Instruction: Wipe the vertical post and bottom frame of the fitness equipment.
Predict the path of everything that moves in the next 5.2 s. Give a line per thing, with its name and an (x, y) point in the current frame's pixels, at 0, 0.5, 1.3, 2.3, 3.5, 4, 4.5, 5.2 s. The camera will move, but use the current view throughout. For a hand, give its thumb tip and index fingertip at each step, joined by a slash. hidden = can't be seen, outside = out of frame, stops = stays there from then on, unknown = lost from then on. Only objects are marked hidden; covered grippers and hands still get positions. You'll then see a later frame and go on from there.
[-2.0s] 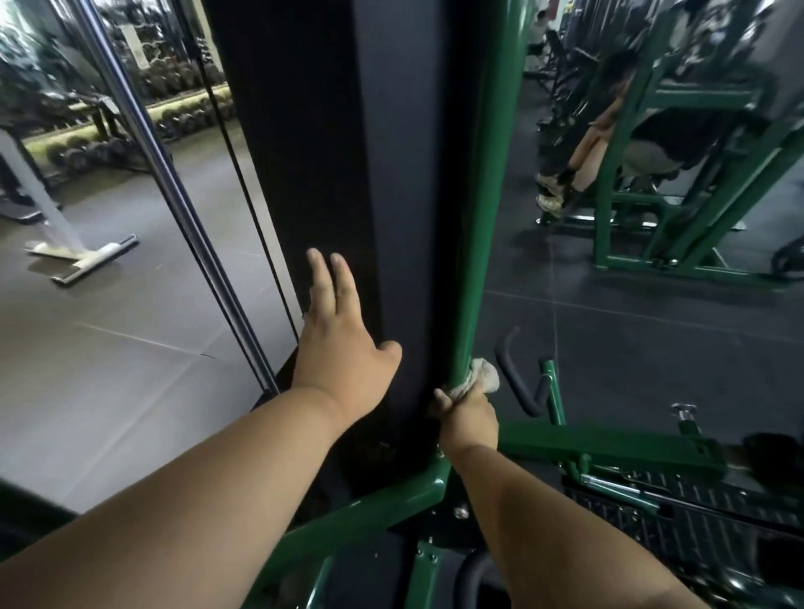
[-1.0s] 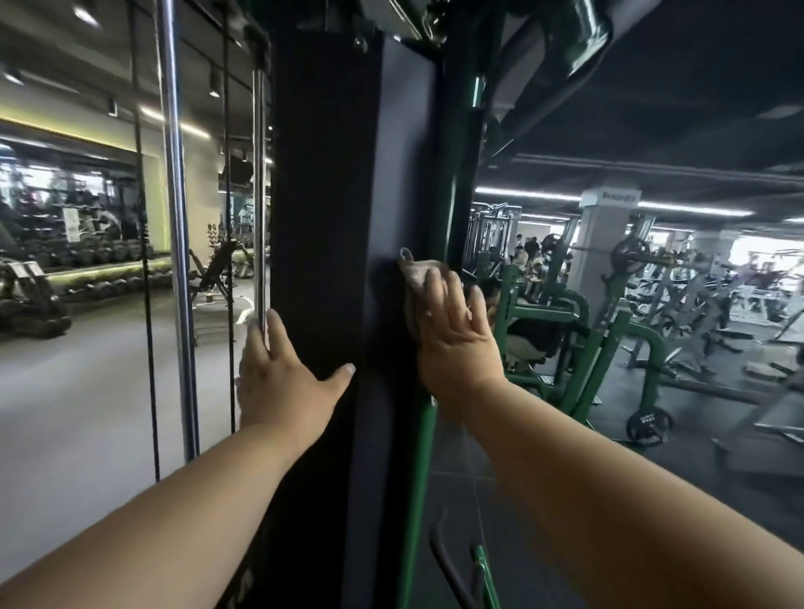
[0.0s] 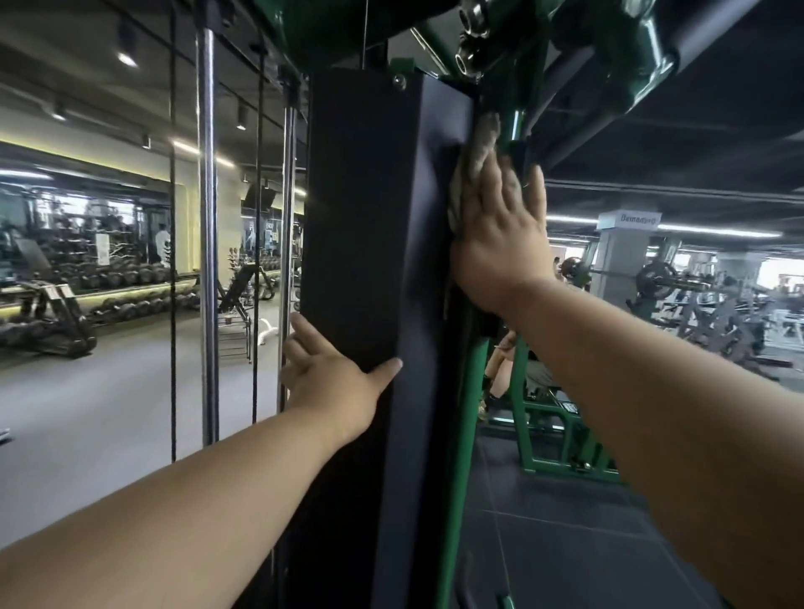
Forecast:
gray-beige cleaning rag: (472, 163) (443, 147) (430, 291) outside outside outside outside (301, 601)
left hand: (398, 356)/(288, 313) (376, 369)/(288, 314) (352, 384)/(291, 314) (312, 546)/(303, 539) outside outside outside unknown
right hand: (465, 227)/(475, 160) (406, 191)/(439, 134) (386, 328)/(426, 280) outside outside outside outside outside

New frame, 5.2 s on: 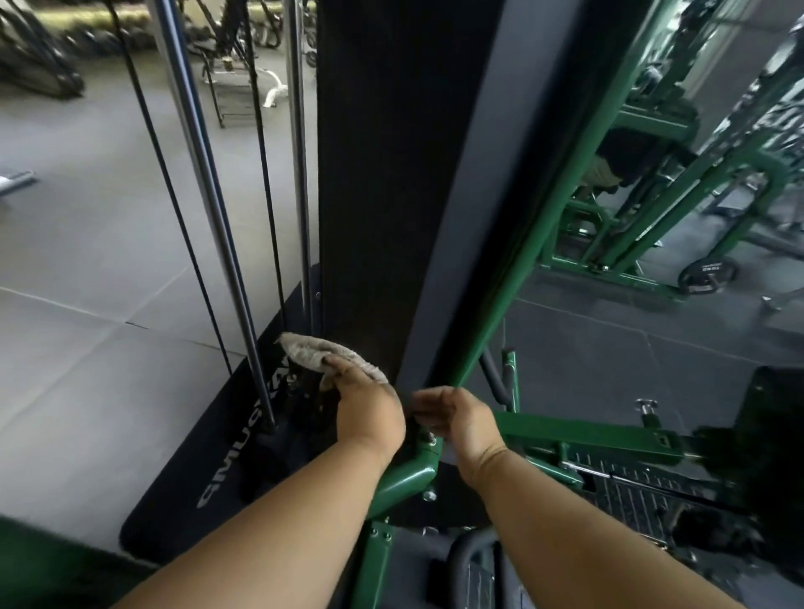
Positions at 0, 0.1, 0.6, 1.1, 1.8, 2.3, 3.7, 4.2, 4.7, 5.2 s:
gray-beige cleaning rag: (336, 320) (338, 310) (350, 249) (356, 291) outside hidden (464, 291) (415, 433) (437, 459) (426, 455)
right hand: (444, 398)/(413, 402) (457, 393)/(428, 387) (506, 310)/(487, 256) (496, 317)/(483, 272) (576, 132)/(643, 81) (575, 132)/(640, 82) (486, 341)/(526, 294) (470, 450)/(468, 422) (463, 480)/(461, 457) (422, 470)/(430, 471)

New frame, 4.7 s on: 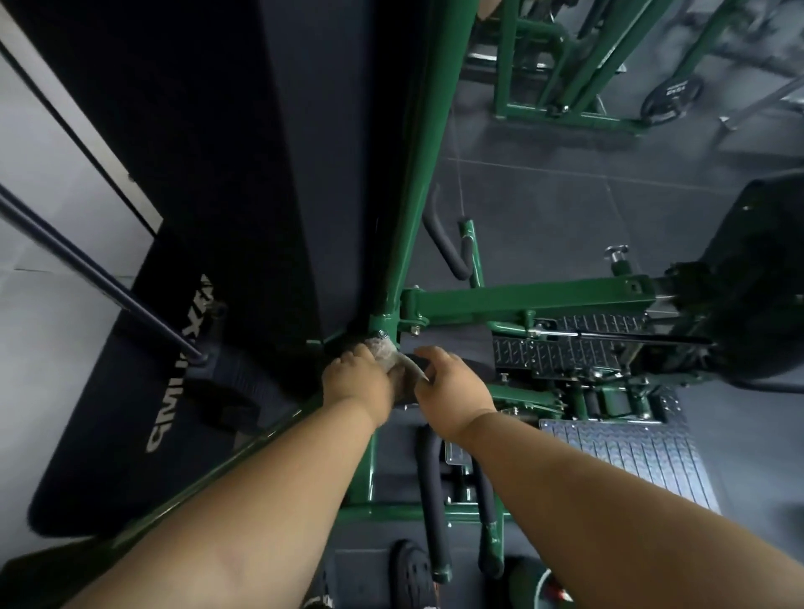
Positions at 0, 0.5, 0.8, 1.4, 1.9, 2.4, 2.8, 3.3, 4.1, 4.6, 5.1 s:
gray-beige cleaning rag: (391, 358) (376, 358) (378, 339) (375, 333) (385, 334) (394, 330) (356, 357) (336, 362) (314, 397) (325, 393) (371, 376)
left hand: (398, 367)/(357, 355) (374, 386)/(379, 339) (344, 409)/(324, 376) (347, 408)/(325, 382) (346, 406)/(326, 380) (347, 406)/(325, 379) (347, 410)/(325, 388) (339, 412)/(321, 389) (290, 449)/(260, 411) (258, 438)/(248, 406) (264, 442)/(259, 431)
right hand: (421, 375)/(417, 350) (374, 374)/(385, 372) (402, 330)/(420, 315) (373, 314)/(399, 325) (395, 340)/(405, 331) (399, 332)/(383, 339) (369, 376)/(368, 352) (340, 367)/(349, 360) (341, 407)/(307, 382) (351, 414)/(322, 368) (373, 398)/(383, 395)

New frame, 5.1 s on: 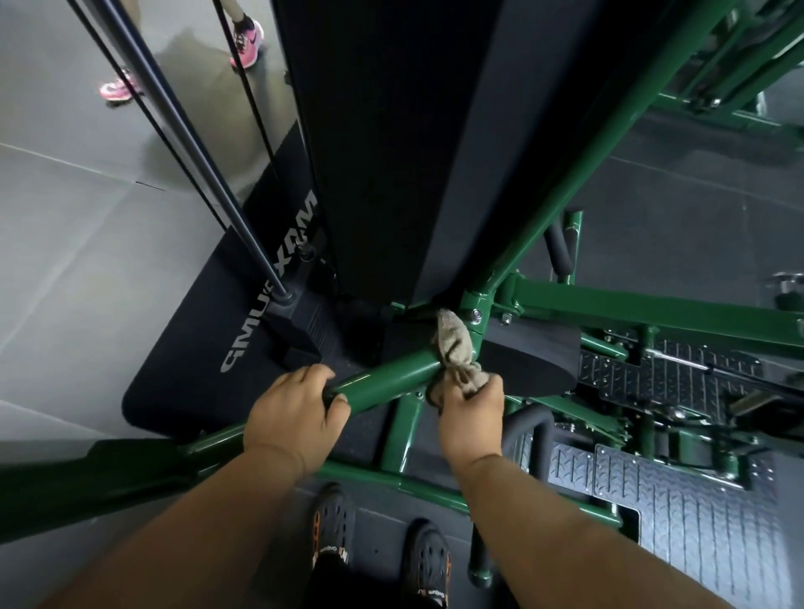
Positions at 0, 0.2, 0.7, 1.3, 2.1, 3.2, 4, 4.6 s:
gray-beige cleaning rag: (456, 355) (467, 350) (417, 398) (485, 335) (388, 402) (322, 381) (306, 396) (296, 406)
left hand: (337, 394)/(332, 382) (339, 396)/(332, 385) (339, 397)/(331, 392) (336, 395)/(326, 396) (331, 392)/(332, 388) (167, 510)/(195, 499) (133, 500)/(37, 476) (131, 495)/(27, 472)
right hand: (453, 379)/(464, 379) (458, 369)/(459, 364) (432, 385)/(400, 377) (487, 333)/(472, 336) (395, 386)/(395, 385) (321, 388)/(320, 378) (200, 456)/(201, 436) (266, 399)/(270, 396)

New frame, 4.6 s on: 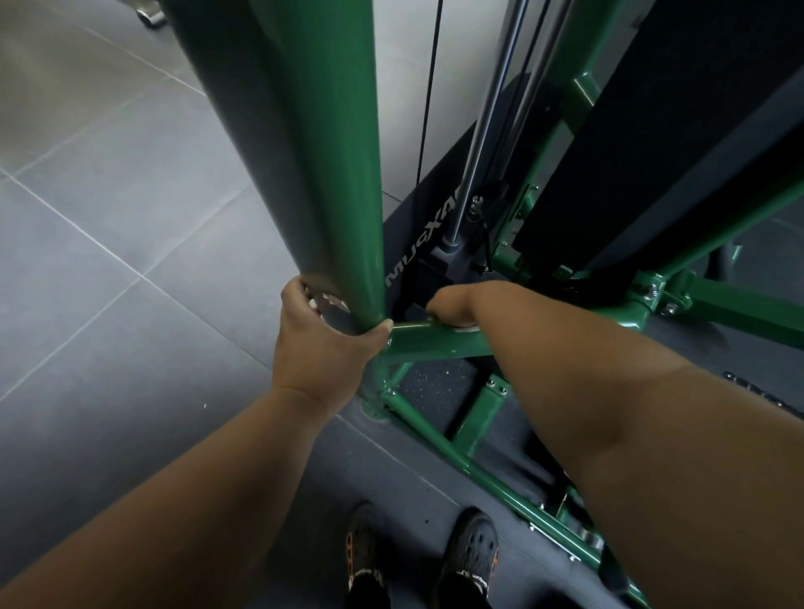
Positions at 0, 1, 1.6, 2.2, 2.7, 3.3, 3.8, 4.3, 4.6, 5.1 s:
gray-beige cleaning rag: (460, 328) (521, 304) (395, 369) (483, 362) (490, 360) (518, 359) (561, 356) (568, 356) (578, 357) (536, 358)
left hand: (388, 324)/(328, 283) (388, 322)/(330, 287) (391, 323)/(327, 286) (389, 323)/(325, 288) (389, 325)/(328, 288) (415, 358)/(415, 360) (474, 303)/(470, 316) (475, 306)/(473, 320) stops
right hand: (442, 313)/(436, 316) (519, 334)/(531, 309) (425, 362)/(409, 346) (507, 361)/(484, 347) (511, 351)/(499, 321) (539, 353)/(524, 330) (589, 344)/(569, 320) (604, 341)/(586, 316) (615, 336)/(599, 323) (558, 342)/(543, 323)

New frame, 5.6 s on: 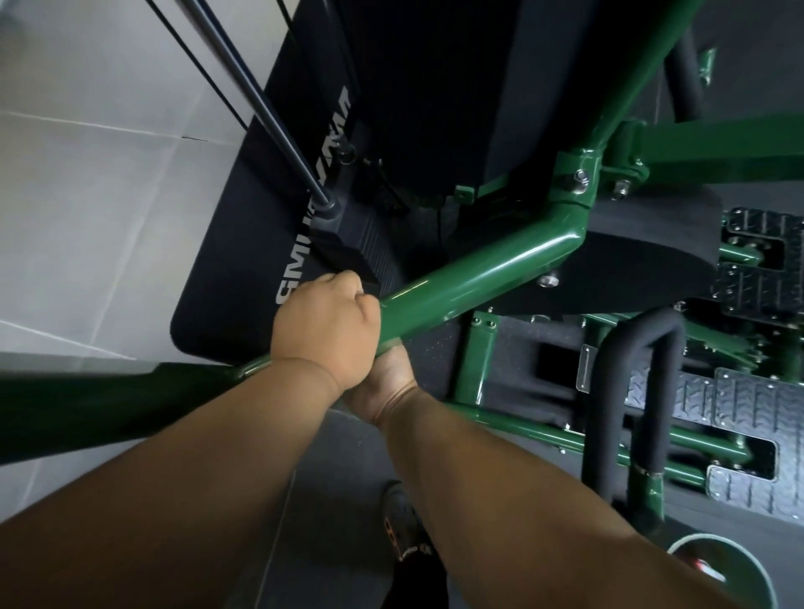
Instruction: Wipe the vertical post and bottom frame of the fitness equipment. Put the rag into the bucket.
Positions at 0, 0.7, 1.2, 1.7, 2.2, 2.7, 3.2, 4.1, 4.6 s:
gray-beige cleaning rag: (388, 345) (344, 376) (313, 398) (324, 404) (407, 396) (589, 514) outside outside outside
left hand: (355, 293)/(355, 311) (304, 326)/(312, 325) (159, 460)/(177, 442) (95, 447)/(12, 398) (66, 447)/(1, 404) (135, 496)/(77, 437) (537, 568)/(397, 463) outside/(742, 446) outside
right hand: (351, 321)/(335, 316) (345, 363)/(311, 350) (327, 368)/(293, 359) (327, 389)/(309, 380) (421, 383)/(393, 373) (629, 490)/(563, 459) outside outside outside

